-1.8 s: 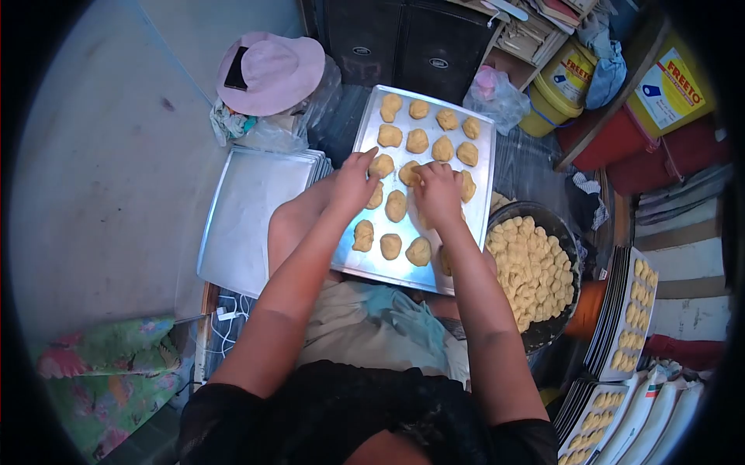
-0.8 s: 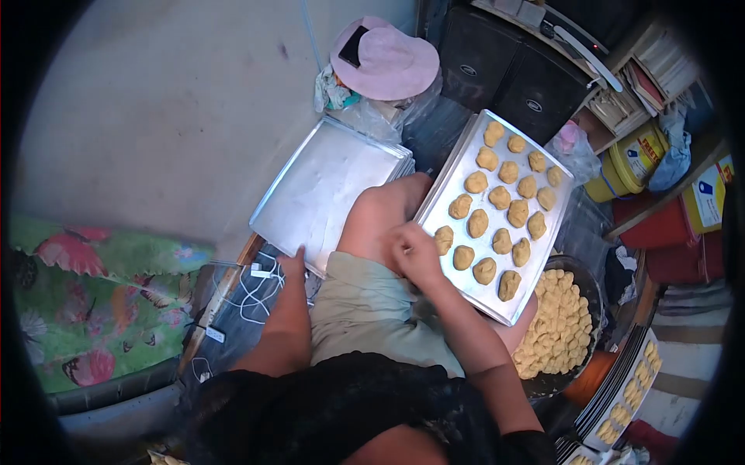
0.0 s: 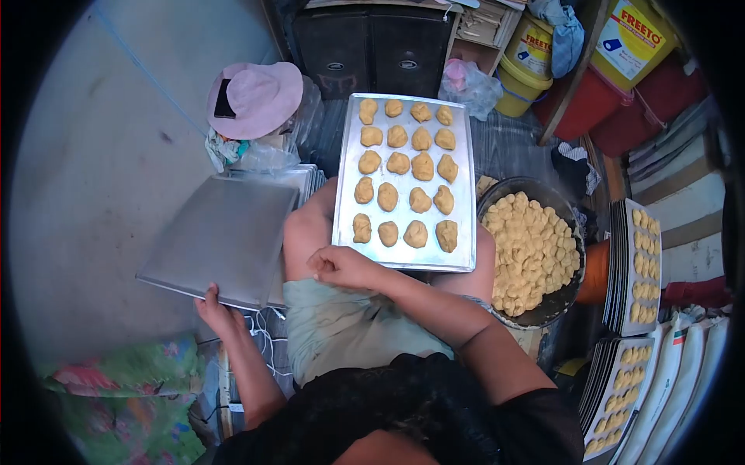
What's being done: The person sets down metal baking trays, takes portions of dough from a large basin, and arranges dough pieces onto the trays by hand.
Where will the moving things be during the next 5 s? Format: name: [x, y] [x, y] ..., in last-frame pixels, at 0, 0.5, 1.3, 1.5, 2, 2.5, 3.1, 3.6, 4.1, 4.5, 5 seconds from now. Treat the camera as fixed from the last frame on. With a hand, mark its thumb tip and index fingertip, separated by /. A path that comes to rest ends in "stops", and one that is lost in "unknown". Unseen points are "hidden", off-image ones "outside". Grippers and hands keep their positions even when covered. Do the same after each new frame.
metal baking tray: [221, 242] [251, 169] [408, 181] [408, 180] [406, 180] [411, 178] [418, 176] [412, 177] [418, 186] [413, 184] [407, 172]
left hand: [212, 285]/[204, 277] [266, 294]/[249, 264] [347, 231]/[331, 211] [345, 234]/[333, 214] [328, 177]/[326, 166] [339, 165]/[343, 158] [343, 167]/[342, 155] [342, 158]/[342, 157] [340, 155]/[339, 145] [407, 163]/[407, 146] [528, 229]/[516, 225]
right hand: [317, 277]/[311, 265] [325, 203]/[314, 197] [463, 212]/[481, 196] [480, 153]/[512, 123] [373, 157]/[394, 130] [368, 154]/[387, 128] unknown

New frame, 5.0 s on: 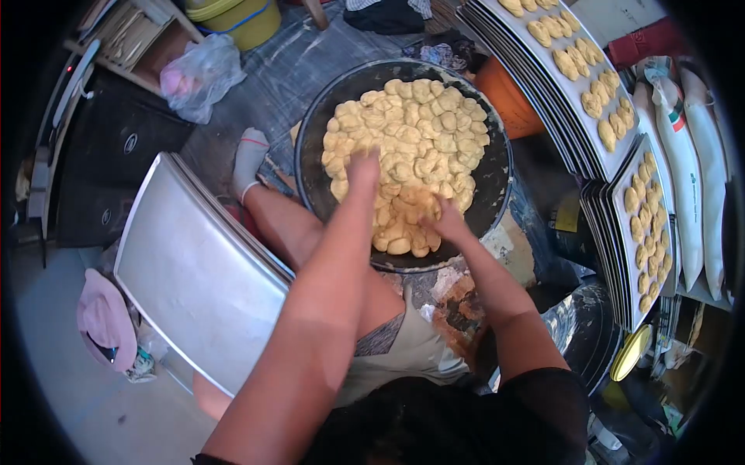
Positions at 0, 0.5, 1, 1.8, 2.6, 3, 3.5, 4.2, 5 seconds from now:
metal baking tray: [198, 273] [198, 273] [198, 273] [198, 273] [198, 273] [198, 273] [198, 273] [196, 263] [197, 248]
large black basin of dough: [403, 165] [403, 165] [403, 165] [403, 165] [403, 165] [403, 165] [403, 165] [382, 154] [398, 169]
clump of dough pieces: [405, 223] [412, 219] [413, 222] [413, 213] [407, 203] [153, 319] [180, 344] [201, 312] [207, 317]
left hand: [376, 147]/[362, 151] [376, 205]/[350, 223] [377, 207]/[371, 222] [422, 208]/[391, 204] [423, 192]/[401, 178] [153, 309]/[155, 241] [200, 333]/[165, 328] [199, 347]/[183, 333] [200, 337]/[181, 336]
right hand: [422, 219]/[437, 199] [441, 188]/[454, 189] [438, 188]/[452, 192] [426, 193]/[441, 178] [406, 209]/[425, 175] [211, 317]/[195, 215] [189, 338]/[166, 315] [293, 170]/[300, 164] [324, 220]/[321, 211]

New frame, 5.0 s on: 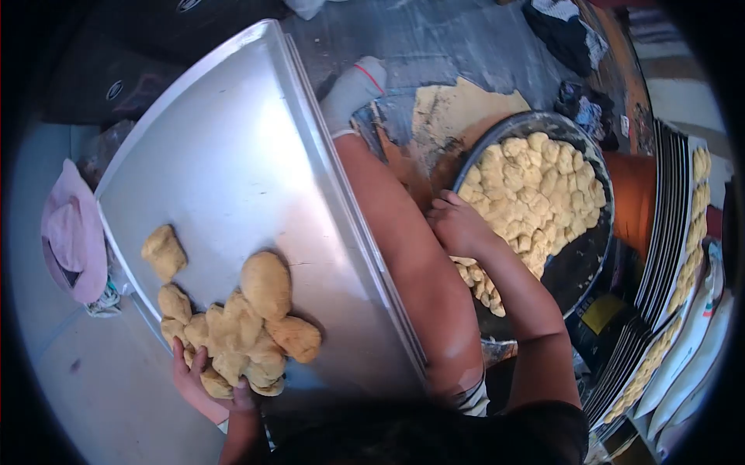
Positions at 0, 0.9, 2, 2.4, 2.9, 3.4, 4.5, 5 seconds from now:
metal baking tray: [244, 215] [256, 244] [263, 274] stops
clump of dough pieces: [239, 331] [233, 330] [236, 343] [250, 366] stops
dough piece: [163, 251] [163, 251] [163, 251] [88, 205] [122, 197] [123, 194] [124, 201] [124, 201]
dough piece: hidden hidden [170, 313] [126, 265] [109, 220] hidden [111, 236] [111, 236]
dough piece: hidden hidden hidden hidden [196, 295] [158, 156] stops
dough piece: hidden hidden hidden hidden hidden [263, 294] [193, 134] [193, 134]
dough piece: hidden hidden hidden hidden hidden hidden [223, 321] [172, 249]
left hand: [236, 380]/[191, 349] [235, 379]/[199, 342] [171, 340]/[143, 305] [123, 271]/[117, 256] [114, 231]/[106, 210] [127, 225]/[124, 200] [138, 295]/[115, 273] [152, 282]/[141, 254]
right hand: [435, 243]/[434, 229] [459, 326]/[461, 300] [200, 362]/[143, 335] [79, 249]/[75, 198] [175, 323]/[164, 303] [284, 310]/[239, 272] [157, 273]/[151, 254] [157, 259]/[159, 228]

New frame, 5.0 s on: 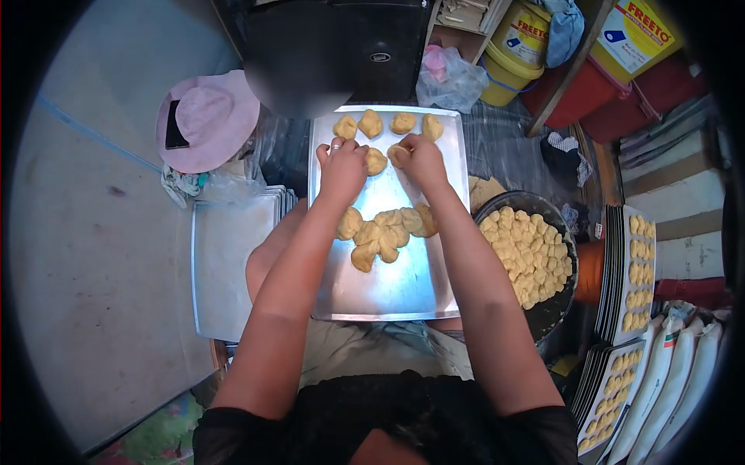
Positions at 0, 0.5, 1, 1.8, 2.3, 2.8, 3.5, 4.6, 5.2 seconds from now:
dough piece: [425, 221] [442, 184] [432, 160] stops
dough piece: hidden hidden [382, 217] [382, 217] [377, 208] [376, 206] stops
dough piece: hidden [416, 223] [416, 223] [416, 234] [403, 199] stops
dough piece: hidden hidden hidden hidden hidden hidden [352, 238] [333, 242] [333, 242]
dough piece: hidden hidden hidden hidden hidden hidden hidden [392, 263] [409, 239]
dough piece: hidden hidden hidden hidden hidden hidden hidden [431, 240] [444, 254]
left hand: [361, 162]/[365, 148] [400, 166]/[404, 153] [355, 194]/[351, 178] [352, 205]/[349, 191] [379, 207]/[384, 188] [383, 223]/[380, 205] [354, 235]/[350, 219] [367, 271]/[364, 252] [405, 251]/[400, 236]
right hand: [397, 151]/[401, 144] [448, 194]/[447, 173] [433, 173]/[438, 153] [420, 238]/[415, 224] [405, 234]/[408, 207] [432, 211]/[439, 195] [405, 221]/[409, 191] [431, 250]/[433, 228] [444, 266]/[441, 240]

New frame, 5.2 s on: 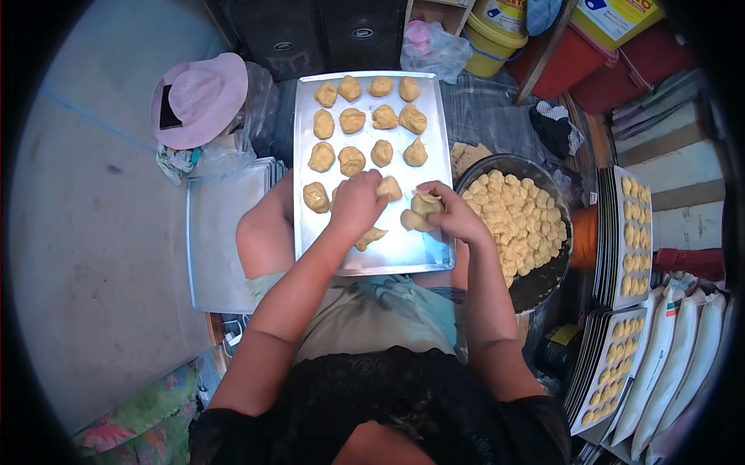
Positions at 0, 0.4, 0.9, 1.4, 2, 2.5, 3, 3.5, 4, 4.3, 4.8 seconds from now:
dough piece: [413, 220] [418, 198] stops
dough piece: [426, 205] [436, 196] [447, 211] [386, 241] stops
dough piece: [370, 237] [370, 237] [360, 244] [347, 251] stops
left hand: [384, 200]/[379, 185] [389, 205]/[376, 196] [413, 217]/[415, 194] [339, 242]/[338, 226] [325, 204]/[317, 189] [340, 184]/[339, 168] [361, 140]/[362, 128] [385, 124]/[388, 121] [371, 160]/[374, 148] [339, 200]/[336, 186] [351, 237]/[354, 218]
right hand: [425, 214]/[421, 190] [424, 205]/[434, 192] [433, 214]/[443, 199] [382, 244]/[387, 232] [400, 188]/[406, 160] [404, 168]/[401, 146] [409, 126]/[410, 108] [414, 113]/[414, 101] [419, 136]/[420, 119] [416, 167]/[414, 148] [401, 232]/[400, 208]

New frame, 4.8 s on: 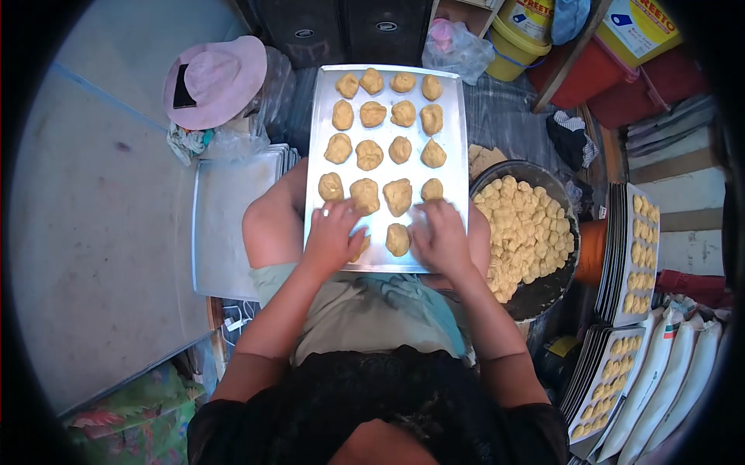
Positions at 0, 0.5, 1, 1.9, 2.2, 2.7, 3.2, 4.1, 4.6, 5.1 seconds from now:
dough piece: [398, 239] [358, 235] stops
dough piece: [359, 246] [338, 231] [334, 231] [334, 231] [334, 231] [334, 231] [334, 231] [334, 231] hidden hidden
dough piece: hidden hidden hidden hidden [473, 254] [400, 236] stops
dough piece: hidden hidden hidden hidden [487, 236] [441, 245] [432, 234] stops
left hand: [363, 232]/[369, 213] [338, 224]/[330, 204] [342, 205]/[346, 178] [430, 292]/[440, 277] [385, 269]/[390, 255] [401, 251]/[397, 228] [405, 247]/[404, 230] [389, 209]/[396, 185] [364, 207]/[367, 183] [374, 158]/[373, 135]
right hand: [415, 231]/[416, 206] [355, 249]/[356, 234] [384, 213]/[379, 191] [525, 267]/[528, 261] [481, 261]/[489, 243] [442, 243]/[443, 229] [429, 246]/[433, 227] [424, 200]/[432, 179] [402, 197]/[396, 173] [404, 165]/[407, 137]

